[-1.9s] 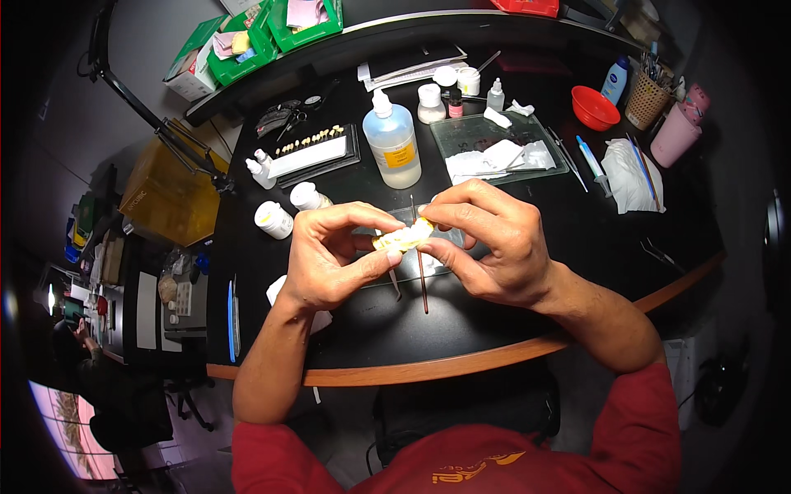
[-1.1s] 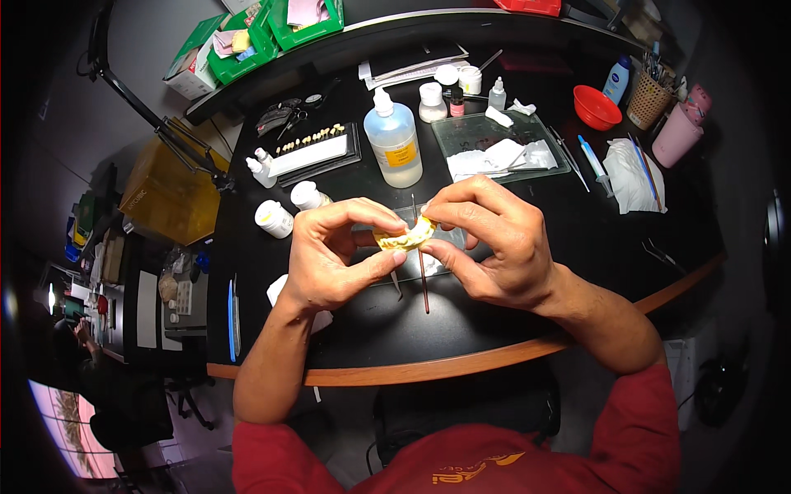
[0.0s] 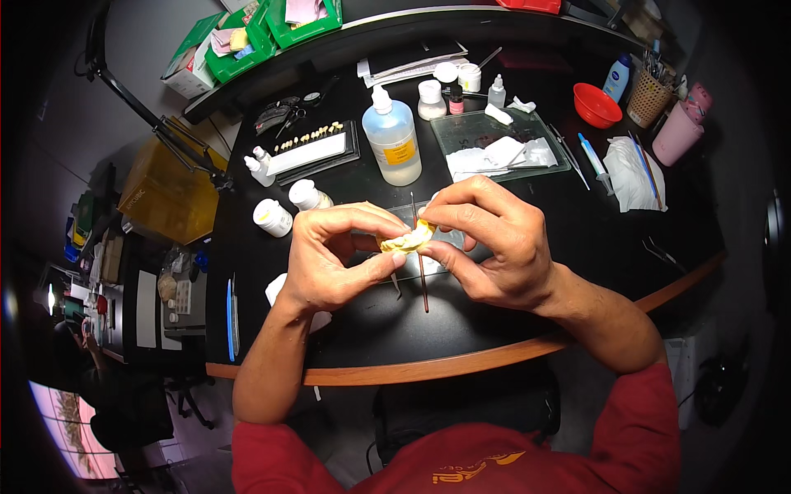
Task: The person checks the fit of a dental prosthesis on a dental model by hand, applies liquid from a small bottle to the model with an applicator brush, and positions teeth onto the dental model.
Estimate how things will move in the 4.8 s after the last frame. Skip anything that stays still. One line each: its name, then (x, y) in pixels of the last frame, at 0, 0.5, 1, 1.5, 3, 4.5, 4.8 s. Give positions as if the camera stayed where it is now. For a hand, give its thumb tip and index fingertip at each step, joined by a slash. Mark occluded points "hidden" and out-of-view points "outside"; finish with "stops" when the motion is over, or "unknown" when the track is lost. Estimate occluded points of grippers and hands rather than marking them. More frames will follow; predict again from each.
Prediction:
yellow dental model with white teeth: (408, 238) (410, 238) (411, 234) (411, 232) (412, 233) (414, 223) (413, 223)
left hand: (394, 258)/(401, 234) (394, 255)/(401, 232) (393, 253)/(402, 230) (395, 251)/(404, 228) (396, 255)/(405, 232) (405, 246)/(403, 227) (416, 250)/(413, 241)
right hand: (429, 245)/(427, 218) (427, 244)/(428, 215) (429, 241)/(430, 212) (426, 242)/(429, 210) (430, 242)/(426, 213) (431, 232)/(427, 204) (431, 229)/(417, 203)

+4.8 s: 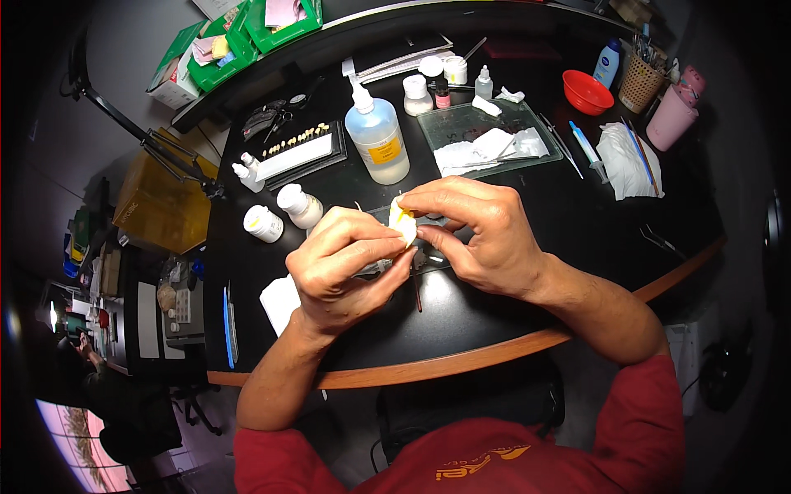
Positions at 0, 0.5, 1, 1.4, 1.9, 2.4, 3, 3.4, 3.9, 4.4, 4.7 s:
yellow dental model with white teeth: (402, 222) (401, 220) (392, 215) (406, 211) (413, 222) (418, 229) stops
left hand: (406, 250)/(402, 241) (406, 248)/(397, 236) (401, 241)/(383, 228) (417, 252)/(410, 231) (407, 242)/(379, 186) (412, 257)/(403, 208) stops
right hand: (421, 228)/(404, 202) (421, 227)/(401, 196) (411, 226)/(408, 210) (420, 205)/(414, 202) (429, 193)/(414, 209) (427, 195)/(417, 219) (427, 195)/(416, 218) (425, 196)/(414, 219) stops

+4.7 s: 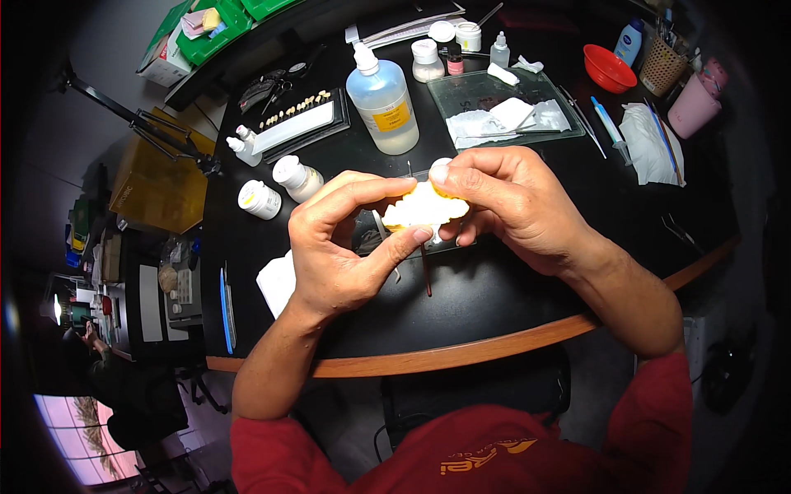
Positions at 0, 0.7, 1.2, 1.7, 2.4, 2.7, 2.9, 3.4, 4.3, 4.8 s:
left hand: (422, 235)/(409, 184) (423, 233)/(409, 186) (414, 236)/(405, 188) (411, 235)/(405, 182) (423, 232)/(410, 181) (421, 235)/(409, 183) (416, 233)/(404, 174) (422, 233)/(410, 185) (416, 234)/(409, 186) (412, 221)/(396, 177)

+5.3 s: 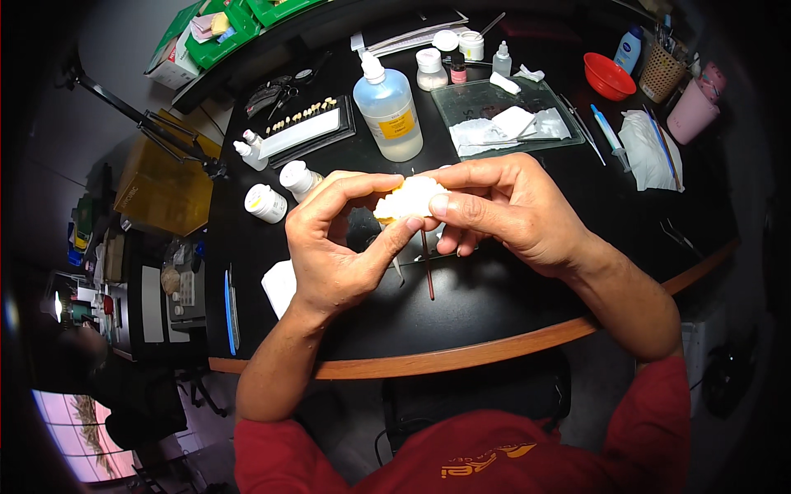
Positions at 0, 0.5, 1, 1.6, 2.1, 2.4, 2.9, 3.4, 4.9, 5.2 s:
yellow dental model with white teeth: (410, 201) (409, 201) (409, 202) (410, 204) (410, 203) (411, 203) (410, 203) (409, 204) (423, 200) (428, 212)
left hand: (409, 221)/(395, 180) (410, 219)/(391, 167) (410, 222)/(395, 183) (413, 224)/(397, 171) (413, 225)/(399, 177) (411, 226)/(400, 186) (415, 225)/(399, 185) (414, 225)/(399, 185) (417, 216)/(410, 182) (412, 205)/(409, 199)

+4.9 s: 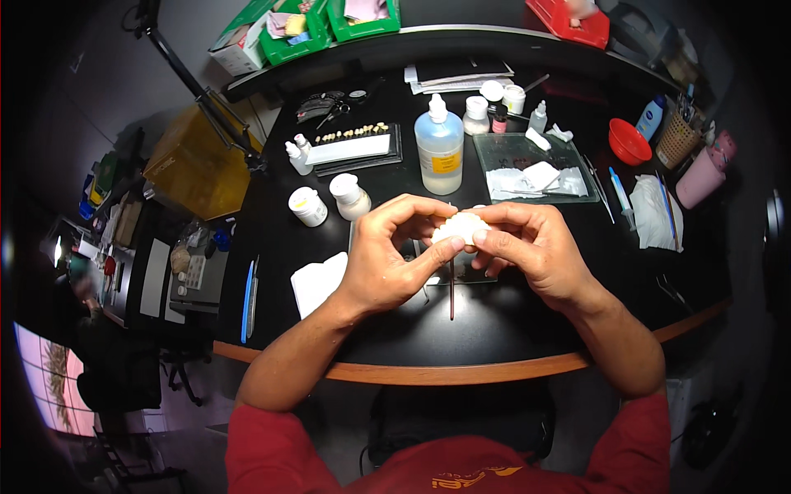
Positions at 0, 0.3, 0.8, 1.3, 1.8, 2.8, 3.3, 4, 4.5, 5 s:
left hand: (452, 243)/(450, 213) (446, 234)/(443, 228) (440, 228)/(440, 221) (444, 224)/(445, 218) (447, 225)/(448, 219) (457, 219)/(454, 211) (454, 219)/(454, 214) (455, 223)/(453, 219) (453, 227)/(457, 225) (437, 216)/(450, 215)
right hand: (473, 232)/(456, 224) (459, 255)/(448, 234) (455, 261)/(443, 226) (459, 257)/(450, 223) (461, 240)/(451, 227) (477, 225)/(470, 217) (481, 228)/(473, 216) (480, 230)/(472, 225) (477, 234)/(468, 225) (471, 219)/(459, 214)

